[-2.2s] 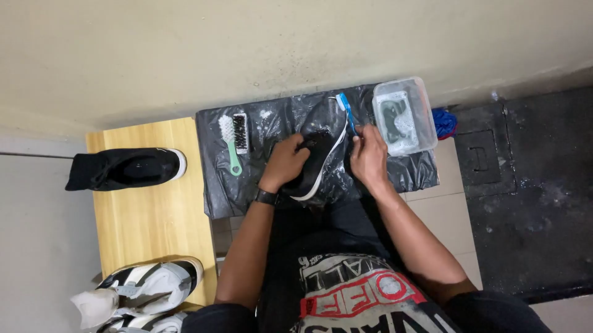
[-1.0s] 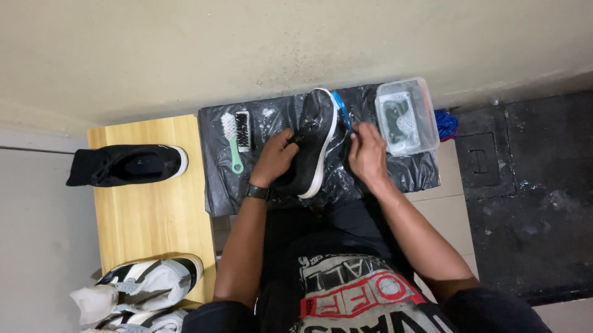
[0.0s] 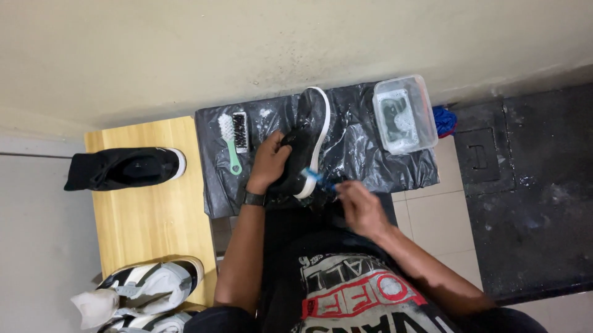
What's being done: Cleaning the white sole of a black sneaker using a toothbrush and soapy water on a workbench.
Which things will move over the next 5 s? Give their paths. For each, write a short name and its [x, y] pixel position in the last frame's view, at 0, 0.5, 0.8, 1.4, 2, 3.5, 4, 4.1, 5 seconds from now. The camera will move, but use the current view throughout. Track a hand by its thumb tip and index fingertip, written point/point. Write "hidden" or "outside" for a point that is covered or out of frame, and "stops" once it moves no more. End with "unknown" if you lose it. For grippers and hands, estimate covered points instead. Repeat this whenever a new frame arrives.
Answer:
blue toothbrush: [323, 183] [400, 115] [405, 113] [397, 149] [330, 141] [323, 135] [317, 151] [321, 144] [315, 161]
left hand: [287, 144]/[288, 148] [291, 142]/[293, 151] [289, 142]/[293, 151] [282, 142]/[291, 152] [279, 142]/[289, 155] [285, 142]/[293, 156] [286, 142]/[294, 157] [290, 143]/[295, 158] [292, 145]/[297, 153]
right hand: [339, 197]/[336, 196] [416, 133]/[412, 127] [420, 136]/[416, 128] [407, 173]/[404, 166] [344, 158]/[340, 160] [338, 157]/[333, 154] [333, 169]/[328, 167] [335, 163]/[332, 161] [328, 177]/[324, 177]

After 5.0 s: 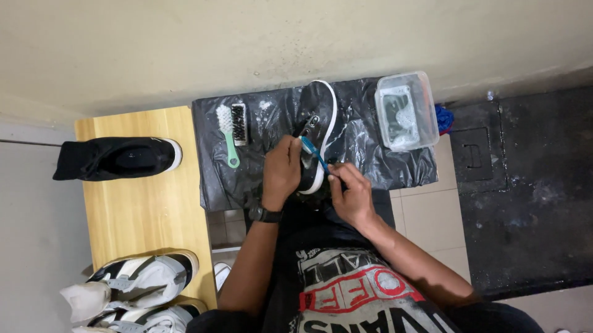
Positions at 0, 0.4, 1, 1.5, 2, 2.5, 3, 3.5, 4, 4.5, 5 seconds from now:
black sneaker with white sole: [315, 137] [313, 137] [314, 137] [312, 139] [314, 139] [312, 140] [308, 139] [300, 140] stops
blue toothbrush: [318, 157] [313, 163] [328, 128] [313, 165] [327, 129] [322, 150] [315, 184] [335, 123] [324, 160] [324, 168] [332, 111]
left hand: [295, 140]/[299, 149] [305, 158]/[295, 144] [308, 160]/[296, 135] [308, 161]/[296, 139] [307, 162]/[296, 140] [303, 166]/[296, 134] [309, 183]/[287, 138] [301, 183]/[277, 135] stops
right hand: [330, 174]/[327, 174] [327, 177]/[325, 178] [341, 149]/[337, 145] [331, 177]/[327, 179] [341, 148]/[338, 149] [336, 165]/[331, 168] [333, 192]/[328, 194] [350, 138]/[348, 139] [338, 172]/[334, 175] [340, 177]/[336, 177] [347, 129]/[344, 130]

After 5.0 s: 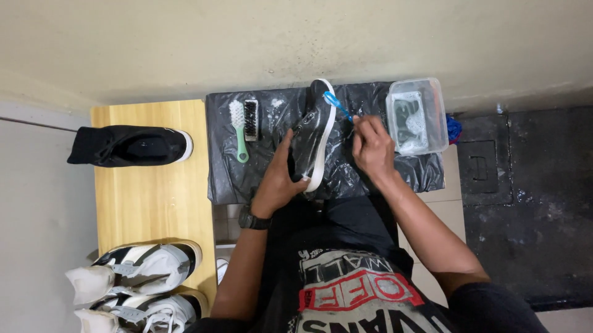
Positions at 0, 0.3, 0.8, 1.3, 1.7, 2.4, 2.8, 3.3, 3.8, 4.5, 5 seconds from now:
blue toothbrush: [344, 110] [331, 152] [326, 162] [333, 128] [321, 178] [339, 128] [331, 153] [326, 178] [338, 106] [328, 171] [331, 159]
right hand: [357, 129]/[354, 130] [344, 170]/[341, 172] [341, 175]/[337, 174] [346, 146]/[342, 145] [334, 191]/[330, 192] [353, 145]/[350, 143] [346, 170]/[343, 172] [342, 190]/[339, 193] [353, 125]/[350, 124] [341, 188]/[337, 190] [345, 177]/[342, 176]

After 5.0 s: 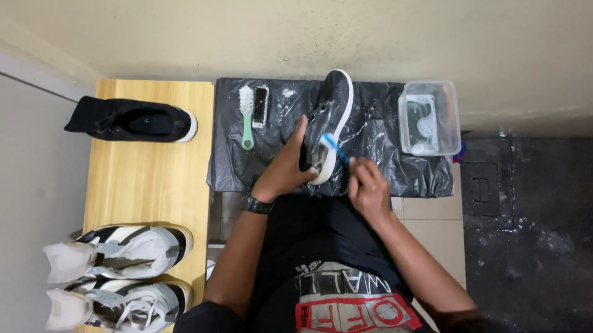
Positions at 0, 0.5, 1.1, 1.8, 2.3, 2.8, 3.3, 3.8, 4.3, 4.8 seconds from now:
blue toothbrush: [340, 153] [343, 133] [337, 157] [347, 132] [341, 161] [348, 79] [348, 129] [356, 114] [349, 82] [341, 152]
right hand: [352, 172]/[350, 171] [355, 156]/[353, 160] [351, 174]/[348, 174] [357, 154]/[354, 153] [355, 177]/[351, 181] [362, 106]/[359, 96] [356, 157]/[353, 155] [366, 140]/[363, 140] [365, 109]/[360, 101] [351, 174]/[347, 177]

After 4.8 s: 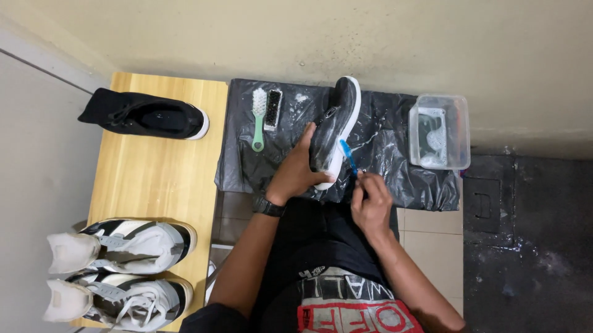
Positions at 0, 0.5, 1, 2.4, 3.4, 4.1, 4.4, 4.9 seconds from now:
blue toothbrush: [351, 160] [368, 101] [358, 136] [355, 145] [362, 89] [359, 139] [365, 95] [365, 105]
right hand: [360, 183]/[356, 185] [378, 129]/[376, 122] [366, 164]/[363, 164] [364, 174]/[360, 168] [379, 107]/[371, 102] [370, 168]/[364, 162] [378, 120]/[371, 112] [376, 135]/[371, 129]

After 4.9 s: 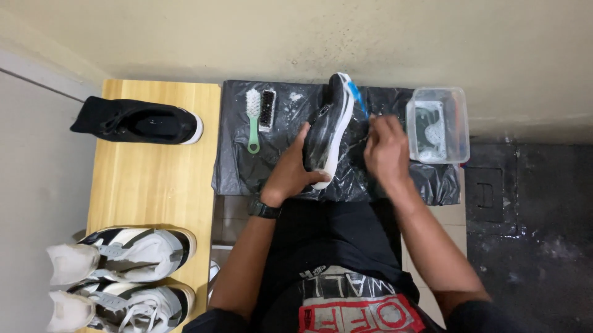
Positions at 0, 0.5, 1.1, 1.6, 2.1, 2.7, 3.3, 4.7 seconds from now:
blue toothbrush: [360, 102] [348, 169] [351, 81] [351, 154] [357, 107] [358, 112] [350, 136] [356, 111]
right hand: [373, 132]/[367, 125] [358, 189]/[353, 190] [367, 100]/[360, 94] [361, 182]/[355, 173] [371, 136]/[363, 127] [369, 142]/[364, 138] [361, 163]/[356, 155] [370, 143]/[364, 133]

